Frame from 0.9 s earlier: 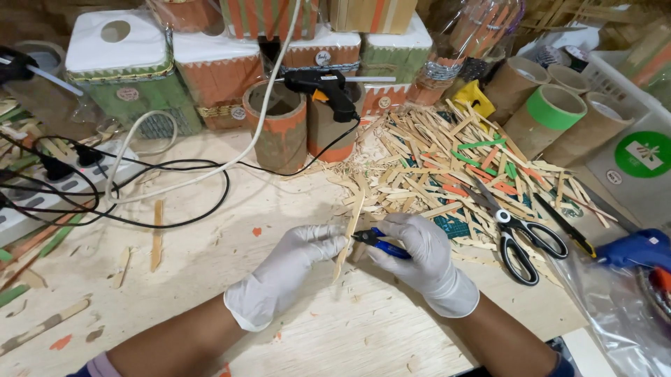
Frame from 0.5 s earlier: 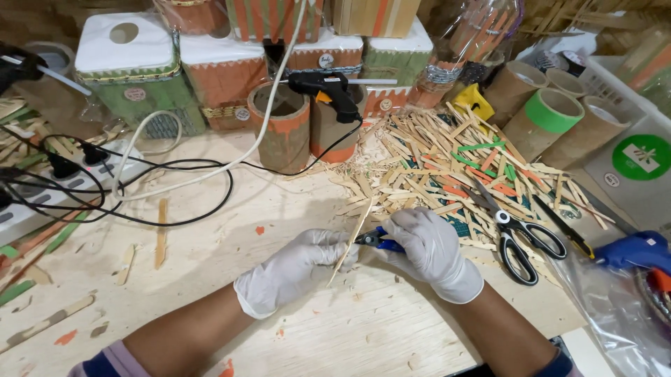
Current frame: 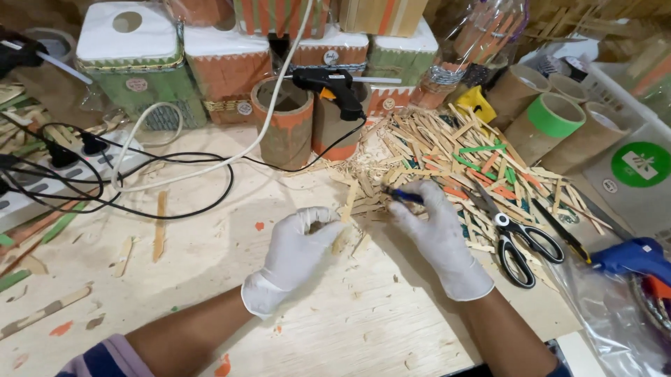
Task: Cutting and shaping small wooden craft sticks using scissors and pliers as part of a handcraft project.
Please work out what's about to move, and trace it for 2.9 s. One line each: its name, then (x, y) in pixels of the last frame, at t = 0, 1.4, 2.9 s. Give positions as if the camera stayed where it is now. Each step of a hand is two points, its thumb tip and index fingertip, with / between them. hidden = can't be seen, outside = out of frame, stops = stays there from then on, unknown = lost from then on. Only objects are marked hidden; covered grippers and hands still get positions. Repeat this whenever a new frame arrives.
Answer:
blue-handled cutting pliers: (404, 195) (379, 241) (382, 235)
right hand: (384, 213)/(397, 194) (374, 247)/(369, 230) (369, 238)/(378, 213)

